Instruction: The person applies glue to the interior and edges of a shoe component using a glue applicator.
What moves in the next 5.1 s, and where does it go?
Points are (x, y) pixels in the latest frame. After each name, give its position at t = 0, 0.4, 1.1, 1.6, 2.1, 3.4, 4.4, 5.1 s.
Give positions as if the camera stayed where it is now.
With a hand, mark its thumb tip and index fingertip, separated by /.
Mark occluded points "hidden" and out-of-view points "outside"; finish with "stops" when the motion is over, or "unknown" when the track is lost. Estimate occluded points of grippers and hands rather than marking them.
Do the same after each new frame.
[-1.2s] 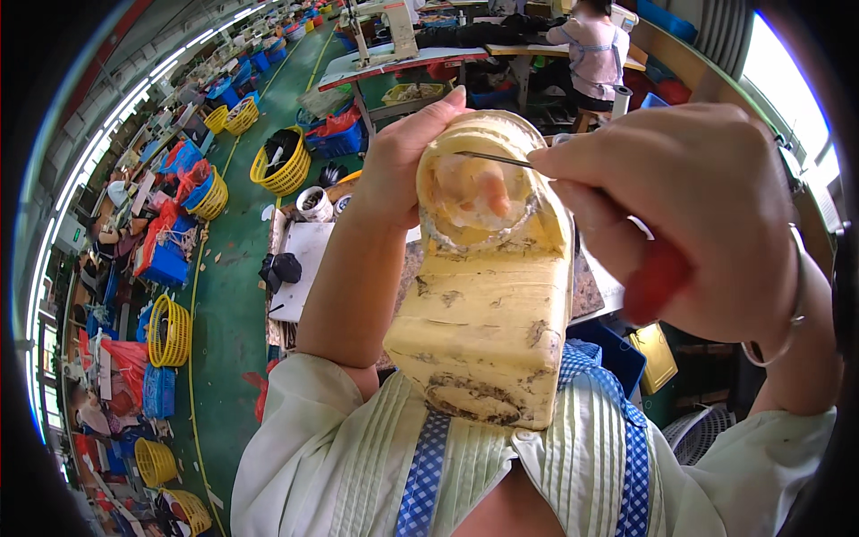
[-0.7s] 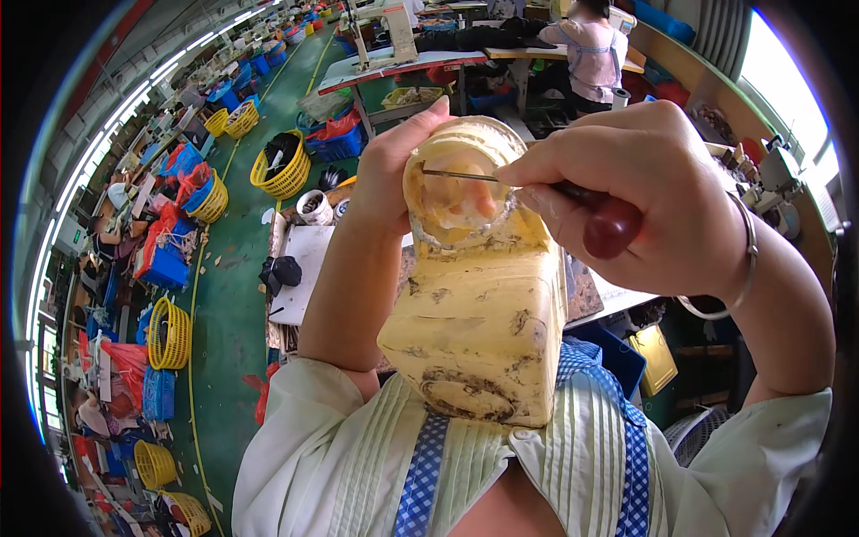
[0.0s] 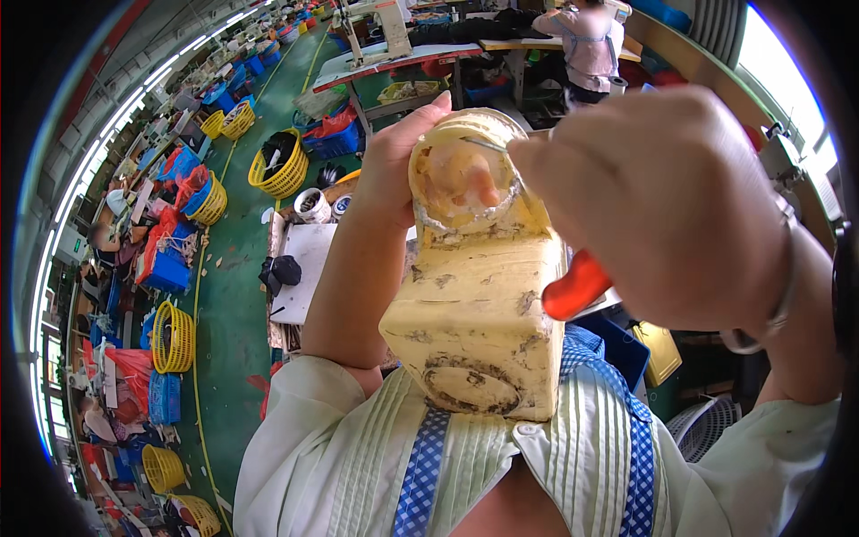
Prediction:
yellow plastic glue container: (476, 268) (485, 275) (514, 243) (441, 195) (461, 216) (442, 278) stops
red-handled awl: (548, 228) (545, 133) (637, 237) (571, 244) (557, 250) (606, 259) (618, 296) (574, 342)
left hand: (431, 98)/(483, 119) (450, 96)/(496, 118) (501, 102)/(501, 71) (380, 86)/(392, 129) (407, 153)/(412, 169) (453, 337)/(450, 324) (515, 292)/(513, 277) (512, 289)/(511, 276)
right hand: (574, 178)/(546, 155) (543, 135)/(534, 131) (614, 232)/(572, 191) (596, 258)/(567, 241) (556, 281)/(543, 248) (604, 260)/(610, 239) (602, 291)/(610, 299) (583, 364)/(583, 334)

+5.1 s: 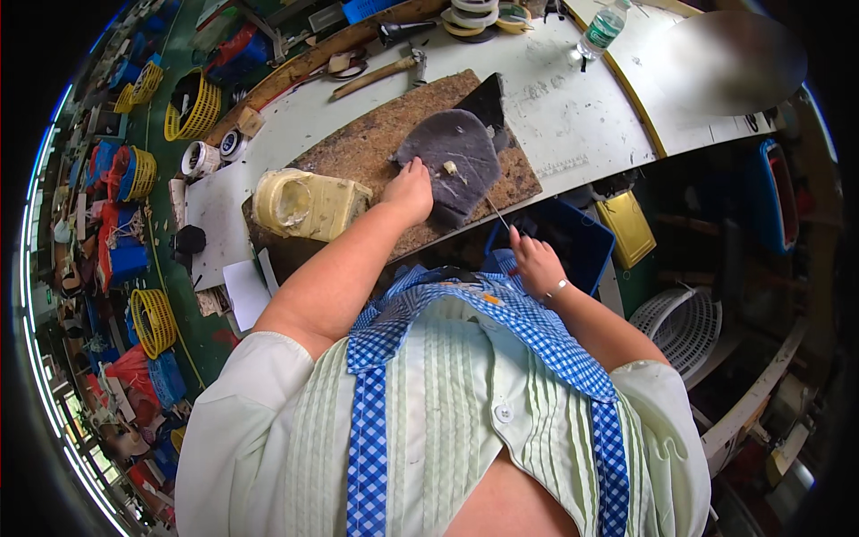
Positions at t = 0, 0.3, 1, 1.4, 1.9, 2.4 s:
red-handled awl: (511, 235) (555, 175) (344, 111) stops
left hand: (421, 184)/(421, 166) (421, 210)/(420, 180) (342, 315)/(334, 300) (260, 230)/(254, 222) (259, 284)/(251, 281) (195, 249)/(193, 255)
right hand: (521, 263)/(517, 228) (542, 198)/(553, 165) (370, 103)/(373, 75) (438, 105)/(444, 94) (554, 135)/(555, 131) (558, 190)/(562, 185)

